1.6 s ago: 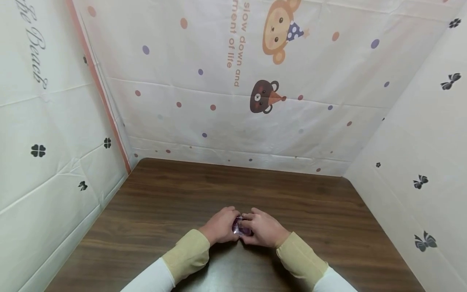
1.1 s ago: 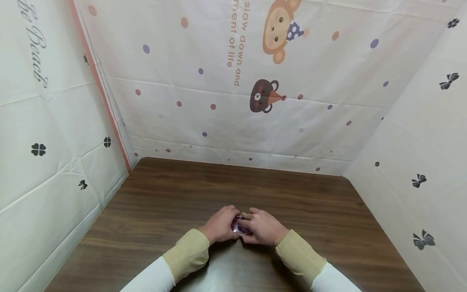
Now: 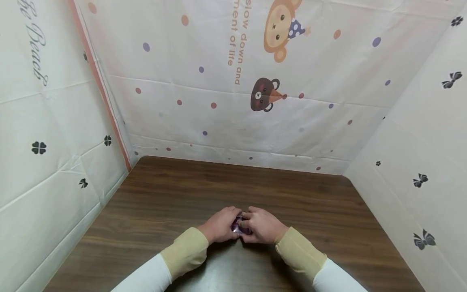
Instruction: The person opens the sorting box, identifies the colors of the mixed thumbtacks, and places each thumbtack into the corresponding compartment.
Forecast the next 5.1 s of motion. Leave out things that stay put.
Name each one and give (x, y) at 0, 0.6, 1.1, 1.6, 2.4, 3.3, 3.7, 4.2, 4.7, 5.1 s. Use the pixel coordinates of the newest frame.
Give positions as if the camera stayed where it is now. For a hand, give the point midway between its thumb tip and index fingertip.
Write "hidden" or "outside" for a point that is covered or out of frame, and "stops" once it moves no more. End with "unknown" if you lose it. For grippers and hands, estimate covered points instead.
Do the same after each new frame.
right hand: (242, 234) (243, 234) (242, 230) (241, 222) (246, 211) (244, 207) stops

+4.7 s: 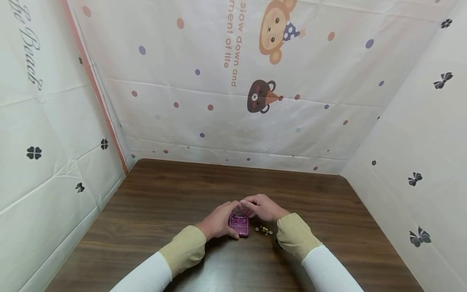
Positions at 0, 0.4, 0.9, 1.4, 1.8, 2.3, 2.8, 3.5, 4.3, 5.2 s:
white thumbtack: (257, 229) (257, 229) (257, 229) (257, 229) (257, 229) (257, 229) (256, 229) (254, 219) (254, 211) (256, 214)
right hand: (241, 208) (241, 208) (241, 207) (242, 207) (247, 209) (258, 226) (259, 231) (255, 222) (256, 214) (256, 218)

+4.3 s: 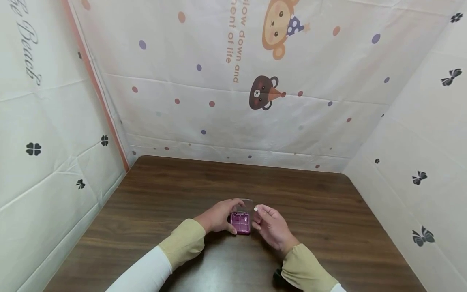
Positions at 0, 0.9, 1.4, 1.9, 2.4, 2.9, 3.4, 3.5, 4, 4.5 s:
white thumbtack: (255, 209) (258, 213) (259, 214) (254, 215) (244, 210) (238, 210) hidden hidden hidden hidden
right hand: (258, 212) (258, 217) (259, 218) (257, 220) (246, 212) (239, 212) (238, 216) (238, 217) stops

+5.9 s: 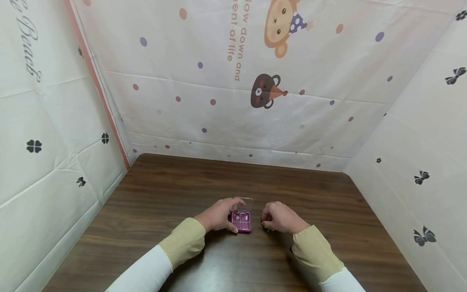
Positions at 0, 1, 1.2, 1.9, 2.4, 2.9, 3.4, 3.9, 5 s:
blue thumbtack: hidden (262, 213) (260, 210) (256, 206) (260, 209) (260, 212) (259, 213) (258, 212) (247, 210)
right hand: (266, 226) (264, 216) (261, 213) (257, 210) (261, 213) (262, 217) (261, 219) (260, 217) (247, 212)

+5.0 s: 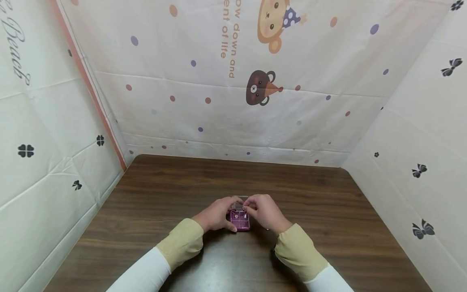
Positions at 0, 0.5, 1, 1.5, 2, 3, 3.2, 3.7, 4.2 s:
yellow thumbtack: hidden hidden hidden hidden hidden (263, 217) (263, 216) (254, 210) (251, 202)
right hand: (245, 211) (245, 214) (247, 219) (249, 218) (265, 218) (268, 222) (267, 219) (256, 212) (251, 206)

